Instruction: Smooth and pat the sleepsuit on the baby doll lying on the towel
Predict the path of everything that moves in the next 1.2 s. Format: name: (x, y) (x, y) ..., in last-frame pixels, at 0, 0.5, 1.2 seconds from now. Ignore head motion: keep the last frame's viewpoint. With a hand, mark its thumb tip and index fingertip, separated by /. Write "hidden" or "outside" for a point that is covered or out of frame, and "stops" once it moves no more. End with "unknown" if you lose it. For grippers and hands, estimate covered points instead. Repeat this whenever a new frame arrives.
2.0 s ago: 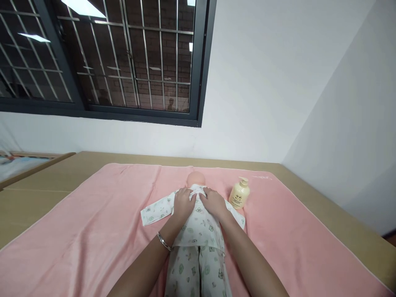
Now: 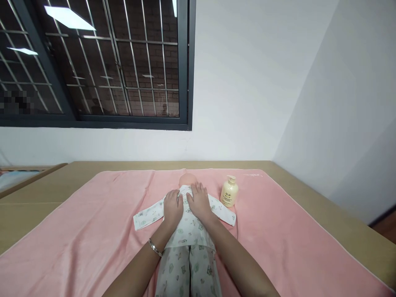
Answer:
left hand: (180, 195)/(181, 191) (179, 195)/(180, 191) (214, 185)/(216, 186)
right hand: (189, 193)/(192, 184) (186, 196)/(186, 188) (223, 179)/(224, 170)

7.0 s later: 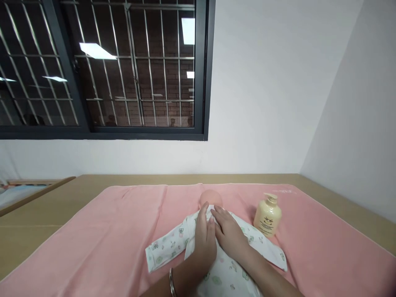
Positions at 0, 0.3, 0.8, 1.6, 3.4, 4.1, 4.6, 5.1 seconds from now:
left hand: (210, 215)/(207, 204) (209, 218)/(195, 205) (209, 220)/(205, 208) (226, 205)/(224, 198) (237, 230)/(229, 202) (208, 216)/(205, 206) (206, 216)/(206, 208) (206, 218)/(206, 209)
right hand: (215, 222)/(210, 209) (220, 218)/(215, 204) (216, 225)/(210, 211) (258, 198)/(253, 186) (238, 236)/(229, 192) (210, 235)/(199, 221) (209, 232)/(198, 217) (210, 224)/(205, 211)

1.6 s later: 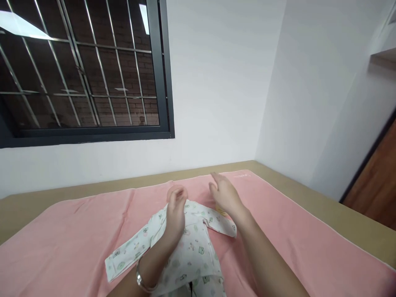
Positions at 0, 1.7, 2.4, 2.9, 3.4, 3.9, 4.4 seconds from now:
left hand: (184, 194)/(183, 189) (179, 212)/(179, 191) (168, 208)/(167, 199) (167, 208)/(168, 201) (166, 210)/(168, 202) (174, 210)/(173, 202) (174, 211)/(177, 205)
right hand: (210, 183)/(208, 174) (172, 216)/(171, 181) (171, 224)/(161, 214) (170, 222)/(160, 211) (172, 215)/(169, 204) (179, 208)/(175, 201) (183, 205)/(188, 199)

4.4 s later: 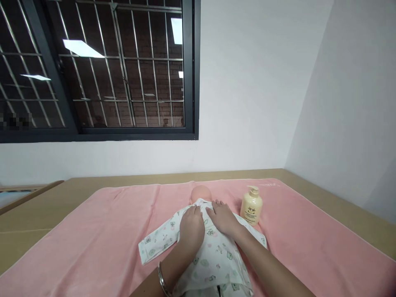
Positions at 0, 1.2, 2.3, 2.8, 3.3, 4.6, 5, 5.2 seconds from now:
right hand: (208, 208)/(212, 203) (206, 210)/(209, 202) (206, 216)/(208, 209) (206, 211)/(210, 203) (207, 213)/(212, 213) (206, 211)/(209, 206) (208, 213)/(212, 211) (208, 213)/(212, 211)

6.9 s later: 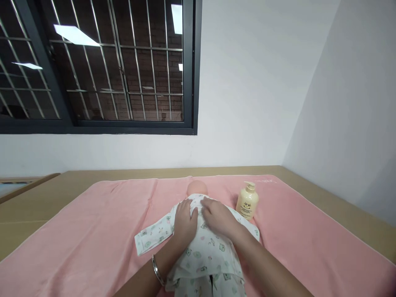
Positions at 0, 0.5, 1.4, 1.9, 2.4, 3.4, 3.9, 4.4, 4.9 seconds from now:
left hand: (194, 207)/(194, 199) (218, 176)/(230, 180) (195, 185)/(222, 190) (190, 187)/(226, 194) (201, 201)/(217, 199) (188, 198)/(193, 197) (194, 206)/(198, 200) stops
right hand: (205, 206)/(198, 202) (248, 187)/(247, 171) (184, 245)/(172, 220) (182, 253)/(177, 218) (188, 231)/(186, 197) (195, 209)/(199, 197) (199, 205)/(203, 195) (205, 206)/(201, 198) (203, 209)/(202, 201)

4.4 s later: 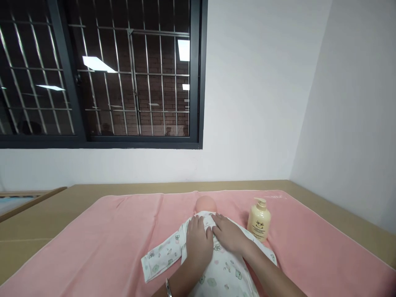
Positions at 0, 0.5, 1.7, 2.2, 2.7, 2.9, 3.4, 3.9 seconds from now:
baby doll in white patterned sleepsuit: (217, 266) (215, 268) (215, 271) (215, 273) (214, 271) stops

